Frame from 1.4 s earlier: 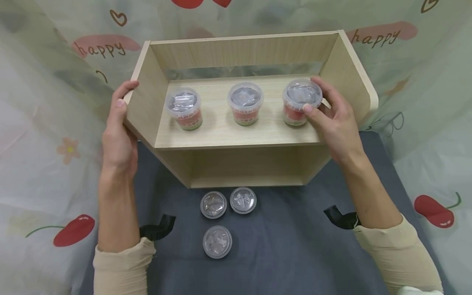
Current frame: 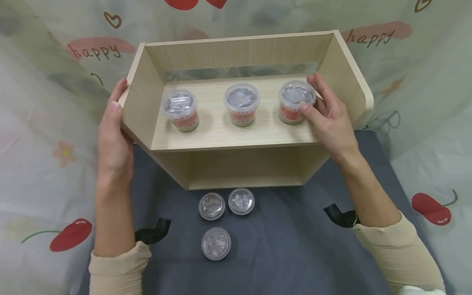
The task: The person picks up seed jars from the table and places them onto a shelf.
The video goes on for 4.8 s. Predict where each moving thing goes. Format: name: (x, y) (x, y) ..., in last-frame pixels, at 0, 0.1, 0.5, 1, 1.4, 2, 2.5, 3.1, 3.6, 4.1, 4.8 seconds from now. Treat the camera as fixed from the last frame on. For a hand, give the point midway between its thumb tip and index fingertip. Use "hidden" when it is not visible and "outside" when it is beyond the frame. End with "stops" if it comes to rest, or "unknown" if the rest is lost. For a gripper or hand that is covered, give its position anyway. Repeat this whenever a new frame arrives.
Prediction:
left hand: (127, 92) (126, 92) (106, 90) (108, 107) (115, 129) (134, 167) (158, 189) (184, 207) (202, 221) (211, 228) (216, 237)
right hand: (305, 92) (304, 92) (298, 90) (314, 83) (342, 78) (364, 82) (362, 87) stops

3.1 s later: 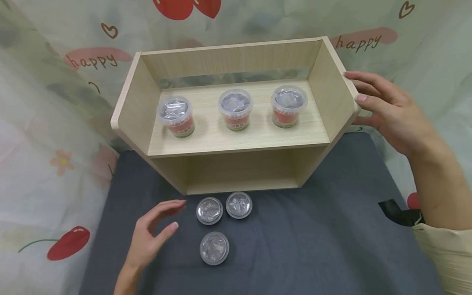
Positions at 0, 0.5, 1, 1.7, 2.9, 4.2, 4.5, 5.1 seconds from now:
clear seed jar with foil lid: (214, 248) (214, 248) (214, 248) (214, 249) (216, 248) (215, 223) (213, 211) (208, 186)
left hand: (181, 211) (200, 225) (208, 232) (214, 241) (219, 243) (217, 219) (215, 209) (209, 182)

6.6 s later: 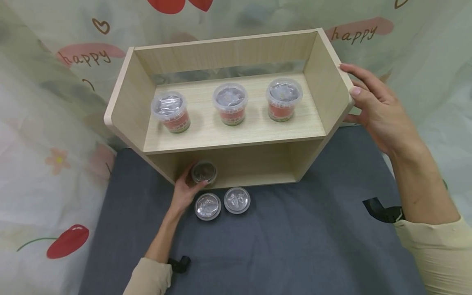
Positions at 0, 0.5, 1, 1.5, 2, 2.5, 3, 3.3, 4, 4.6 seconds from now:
left hand: (203, 171) (201, 174) (199, 174) (196, 174) (193, 186) (199, 198) (208, 203) (210, 203) (212, 205) (217, 199)

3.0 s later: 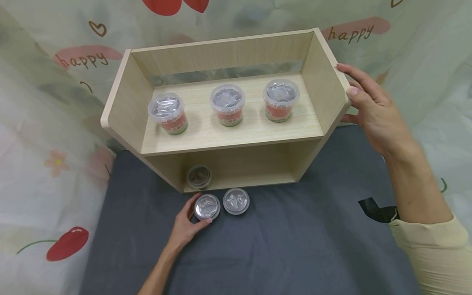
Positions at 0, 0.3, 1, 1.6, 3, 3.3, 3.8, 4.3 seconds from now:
clear seed jar with foil lid: (207, 207) (207, 208) (209, 209) (213, 203) (240, 174) (240, 171) (239, 172) (237, 174)
left hand: (207, 204) (209, 204) (211, 206) (216, 199) (239, 172) stops

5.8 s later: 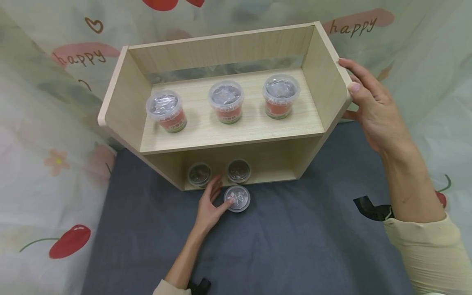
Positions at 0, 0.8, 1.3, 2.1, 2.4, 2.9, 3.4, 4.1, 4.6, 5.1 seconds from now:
clear seed jar with foil lid: (237, 198) (237, 198) (236, 199) (237, 200) (238, 201) (247, 203) (259, 197) (272, 187) (279, 179) (279, 172)
left hand: (227, 187) (231, 199) (235, 197) (239, 196) (240, 197) (248, 199) (259, 194) (271, 184) (277, 176) (277, 169)

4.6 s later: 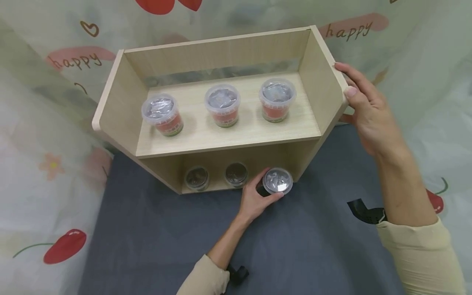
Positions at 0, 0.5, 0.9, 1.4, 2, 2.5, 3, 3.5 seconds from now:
clear seed jar with foil lid: (277, 182) (277, 175) (276, 169) stops
left hand: (275, 179) (274, 171) (275, 166) (274, 165) (273, 168) (275, 167) (273, 170) (271, 180)
right hand: (336, 80) (336, 80) (336, 80) (336, 80) (335, 80) (336, 80) (334, 107) (322, 136)

